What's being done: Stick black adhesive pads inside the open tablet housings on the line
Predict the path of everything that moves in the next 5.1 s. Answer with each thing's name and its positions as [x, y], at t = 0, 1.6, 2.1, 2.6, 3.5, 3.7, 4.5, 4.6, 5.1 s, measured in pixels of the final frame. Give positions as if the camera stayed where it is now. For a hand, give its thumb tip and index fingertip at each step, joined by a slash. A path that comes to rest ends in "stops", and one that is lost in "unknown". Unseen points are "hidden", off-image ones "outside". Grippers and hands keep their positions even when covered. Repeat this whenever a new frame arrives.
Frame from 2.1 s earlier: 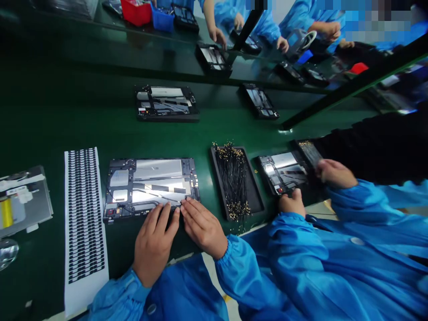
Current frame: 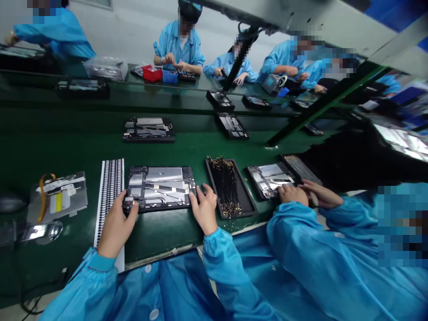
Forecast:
open tablet housing in black tray: [160, 187] [13, 135] stops
open tablet housing in black tray: [149, 129] [125, 132] [153, 138] [168, 181] [155, 193] stops
left hand: [138, 204]/[126, 192] [111, 141]/[103, 140] [79, 155]/[63, 135] [98, 280]/[105, 257] [106, 265]/[111, 243] [124, 219]/[119, 202] [142, 226]/[145, 216] stops
right hand: [193, 195]/[196, 188] [148, 132]/[152, 132] [171, 138]/[173, 140] [188, 180]/[188, 180] [128, 238]/[127, 243] [184, 193]/[184, 195] [151, 216]/[148, 217] stops

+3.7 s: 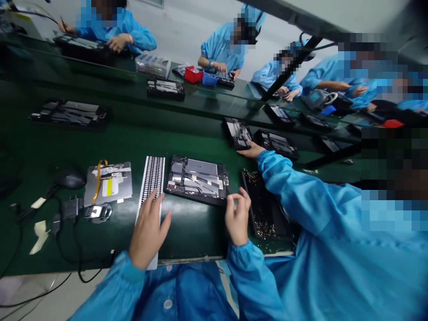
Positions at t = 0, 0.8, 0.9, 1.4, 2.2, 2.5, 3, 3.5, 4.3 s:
left hand: [168, 213]/[165, 195] [182, 223]/[187, 214] [182, 223]/[187, 214] [182, 222]/[187, 214] [183, 223]/[189, 213] [182, 223]/[189, 213] [146, 254]/[152, 241] [139, 271]/[147, 251] [207, 219]/[211, 209]
right hand: [227, 199]/[225, 201] [193, 216]/[189, 216] [192, 214]/[188, 215] [191, 214]/[187, 214] [194, 214]/[191, 211] [195, 214]/[191, 211] [195, 229]/[188, 218] [148, 263]/[149, 264] [219, 210]/[215, 210]

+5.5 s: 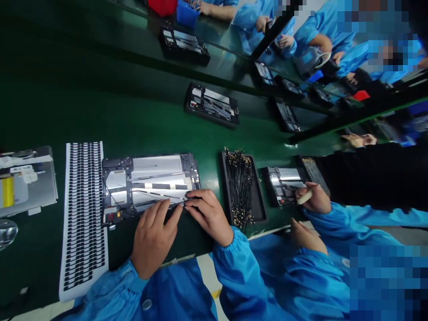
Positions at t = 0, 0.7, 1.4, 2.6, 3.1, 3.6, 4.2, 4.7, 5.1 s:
open tablet housing in black tray: [151, 187] [151, 187] [151, 187] [17, 53] outside stops
open tablet housing in black tray: [213, 104] [213, 104] [213, 104] [213, 104] [157, 81] [151, 85] [173, 192] [170, 185] [170, 185]
right hand: [189, 207]/[184, 205] [190, 208]/[185, 206] [188, 219]/[183, 204] [58, 16]/[73, 21] [190, 92]/[195, 96] [181, 91]/[182, 96] [201, 199]/[206, 186] [67, 296]/[70, 294] [76, 307]/[85, 297]

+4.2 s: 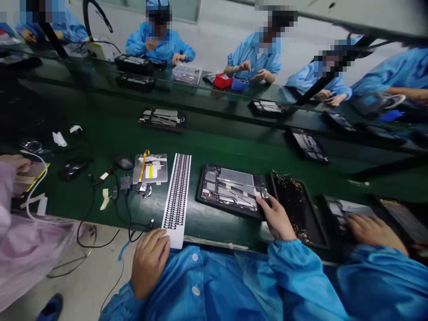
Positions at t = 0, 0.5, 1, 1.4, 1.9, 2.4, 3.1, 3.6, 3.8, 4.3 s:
left hand: [166, 243]/[170, 239] [169, 235]/[171, 220] [173, 234]/[175, 221] [220, 208]/[225, 201] stops
right hand: [258, 196]/[260, 191] [173, 227]/[173, 228] [187, 225]/[189, 224] [229, 202]/[227, 201] [227, 200]/[225, 200] [227, 200]/[224, 199] [231, 202]/[228, 198] stops

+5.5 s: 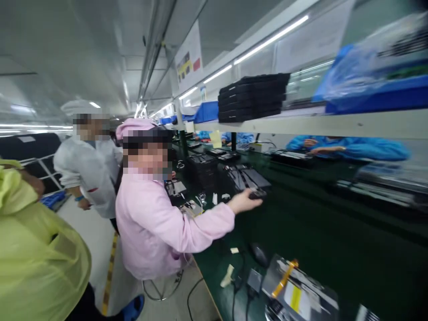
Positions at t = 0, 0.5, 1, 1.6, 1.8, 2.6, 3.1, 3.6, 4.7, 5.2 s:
left hand: [263, 199]/[257, 192] [268, 230]/[266, 218] outside unknown

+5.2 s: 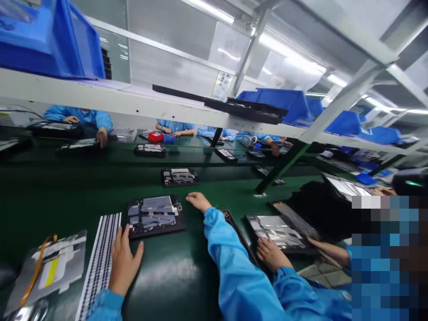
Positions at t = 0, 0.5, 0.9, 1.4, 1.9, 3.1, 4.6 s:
open tablet housing in black tray: [179, 177] [174, 176] [170, 174] [172, 295] [174, 282] [174, 274] [174, 274]
left hand: [139, 240]/[128, 224] [141, 247]/[137, 228] [144, 259]/[144, 240] [129, 300]/[120, 278] outside/[134, 284] outside outside/[165, 312]
right hand: [186, 194]/[188, 193] [188, 175]/[190, 177] [188, 175]/[188, 177] [209, 305]/[211, 278] [203, 297]/[208, 268] outside [169, 311]/[167, 311]

